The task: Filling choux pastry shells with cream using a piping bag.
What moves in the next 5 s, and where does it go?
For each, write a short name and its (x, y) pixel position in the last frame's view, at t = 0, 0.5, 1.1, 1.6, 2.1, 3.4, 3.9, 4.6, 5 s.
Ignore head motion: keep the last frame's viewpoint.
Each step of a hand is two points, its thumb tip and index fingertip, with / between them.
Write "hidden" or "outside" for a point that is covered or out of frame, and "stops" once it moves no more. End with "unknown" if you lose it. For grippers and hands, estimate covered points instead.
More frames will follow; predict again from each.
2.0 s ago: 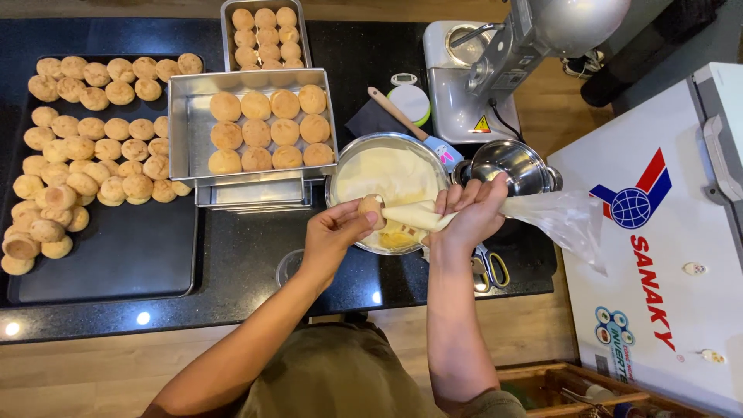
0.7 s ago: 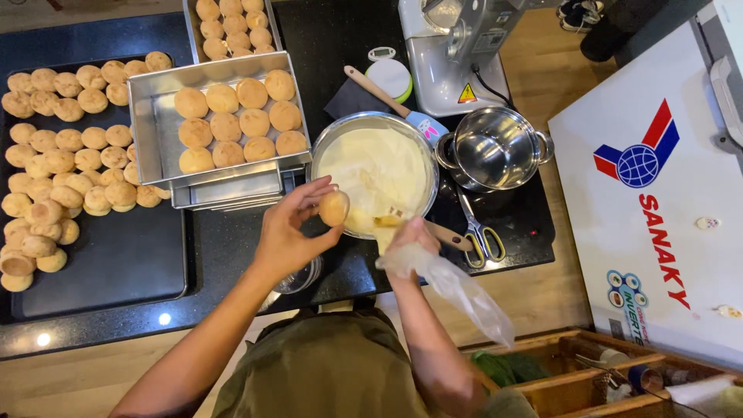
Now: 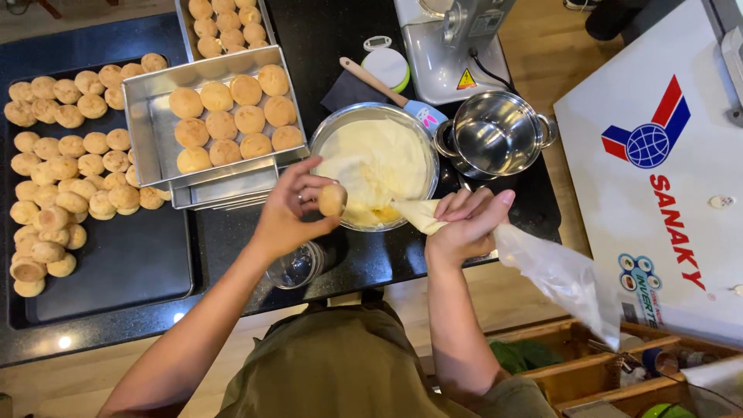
clear plastic piping bag with cream: (511, 244) (517, 241) (505, 233) (500, 227) (497, 222) (375, 74) (402, 84) (447, 181) (454, 199)
round golden choux pastry: (332, 200) hidden hidden hidden hidden (137, 162) stops
left hand: (336, 223)/(323, 161) (354, 255)/(385, 218) (170, 141)/(143, 105) (171, 148)/(169, 129) (174, 146)/(176, 138) (400, 82)/(426, 91) (405, 110)/(410, 70) (76, 234)/(39, 212) (109, 243)/(85, 250)
right hand: (513, 195)/(471, 221) (521, 201)/(485, 223) (509, 191)/(476, 215) (501, 184)/(467, 217) (499, 180)/(462, 217) (357, 143)/(353, 122) (381, 141)/(379, 138) (473, 145)/(456, 157) (425, 176)/(412, 190)

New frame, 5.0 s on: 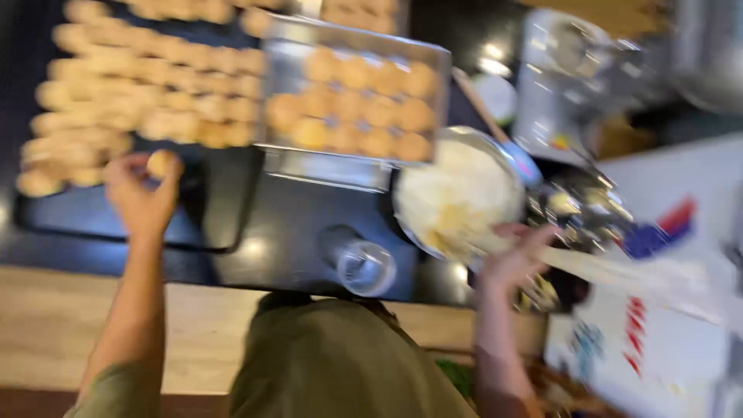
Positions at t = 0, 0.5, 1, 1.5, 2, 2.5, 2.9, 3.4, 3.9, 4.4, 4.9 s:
clear plastic piping bag with cream: (575, 264) (550, 328) (601, 286) (623, 283) (635, 282) (633, 271) (630, 270) (625, 263) (610, 260) (617, 279) (610, 294)
round golden choux pastry: (161, 165) (195, 176) (224, 188) (443, 225) (466, 231) (476, 225) (483, 224) (479, 221) (472, 214) (459, 216) (457, 264)
left hand: (172, 163)/(143, 162) (206, 186)/(191, 177) (226, 187)/(224, 191) (431, 230)/(446, 214) (470, 257)/(469, 214) (487, 252)/(480, 206) (494, 251)/(486, 206) (490, 248)/(480, 202) (480, 234)/(473, 198) (464, 234)/(466, 204) (446, 278)/(465, 256)
right hand: (553, 230)/(525, 234) (541, 273)/(497, 264) (618, 257)/(563, 271) (643, 245)/(573, 275) (643, 233)/(583, 273) (640, 223)/(590, 261) (636, 221)/(588, 261) (624, 216)/(580, 256) (612, 217)/(570, 248) (625, 240)/(585, 258) (622, 259)/(584, 276)

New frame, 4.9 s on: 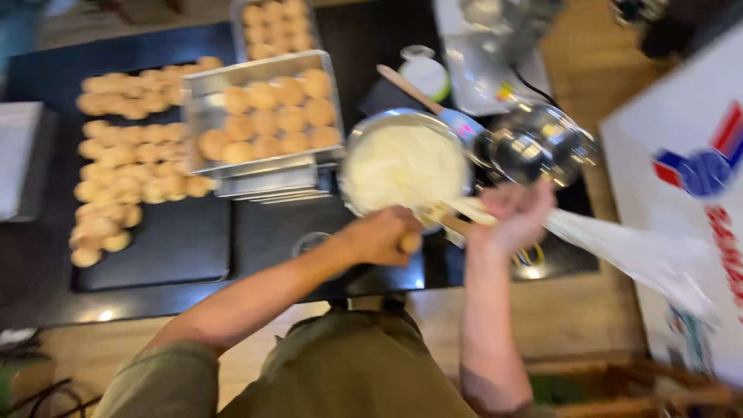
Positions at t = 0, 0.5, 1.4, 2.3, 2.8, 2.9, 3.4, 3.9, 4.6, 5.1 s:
clear plastic piping bag with cream: (557, 223) (558, 231) (553, 215) (493, 223) (505, 200) (507, 196) (518, 176) (411, 258) (340, 263) (335, 258)
round golden choux pastry: (214, 144) (214, 144) (214, 144) (231, 29) (249, 59) (249, 59) hidden hidden hidden hidden
round golden choux pastry: (410, 242) (225, 103) (241, 129) (235, 11) (239, 37) (239, 37) hidden hidden hidden hidden
rectangular metal pan of choux pastries: (264, 113) (264, 113) (283, 128) outside (274, 27) (270, 36) stops
flat-bottomed choux pastry shell: hidden hidden hidden hidden hidden hidden (208, 224) (172, 268) stops
left hand: (402, 258)/(414, 232) (230, 119)/(230, 90) (229, 131)/(228, 158) (230, 8)/(232, 34) (244, 38)/(251, 74) (219, 50)/(226, 65) (163, 202)/(158, 203) (228, 227)/(221, 225) (322, 281)/(310, 258) (273, 279)/(272, 268)
right hand: (552, 183)/(525, 214) (553, 191)/(522, 223) (533, 175)/(505, 208) (571, 210)/(528, 233) unknown

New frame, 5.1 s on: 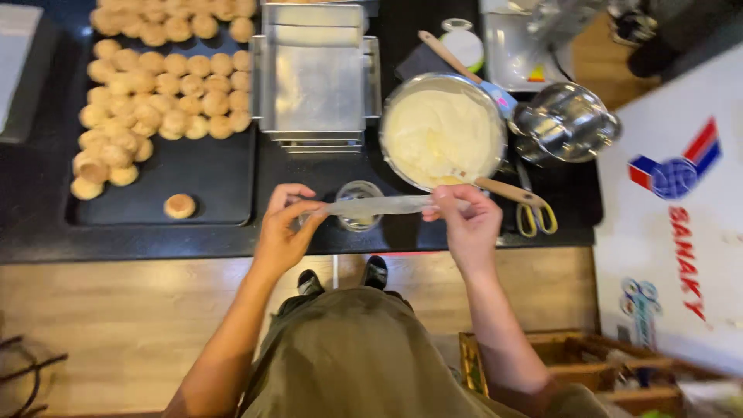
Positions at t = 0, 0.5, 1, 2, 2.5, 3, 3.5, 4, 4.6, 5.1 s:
clear plastic piping bag with cream: (371, 207) (364, 186) (364, 186) (364, 186) (364, 186) (364, 186) (353, 193) (362, 203) (362, 222) (358, 221)
crumpled white tissue: (474, 201) (467, 199) (442, 221) (438, 236) (430, 231) (460, 199) hidden hidden (466, 205) (466, 205)
left hand: (323, 215)/(323, 204) (371, 264)/(369, 241) (429, 230)/(421, 220) (435, 241)/(431, 228) (422, 254)/(416, 234) (302, 191)/(293, 195) (306, 202)/(309, 200) (298, 195)/(304, 193) (301, 202)/(308, 208) (316, 205)/(321, 212)
right hand: (440, 192)/(435, 193) (458, 211)/(478, 200) (439, 235)/(441, 230) (436, 247)/(439, 234) (433, 241)/(431, 235) (448, 205)/(440, 209) (398, 201)/(395, 193) (430, 200)/(421, 204) (424, 211)/(418, 216) (408, 216)/(398, 216)

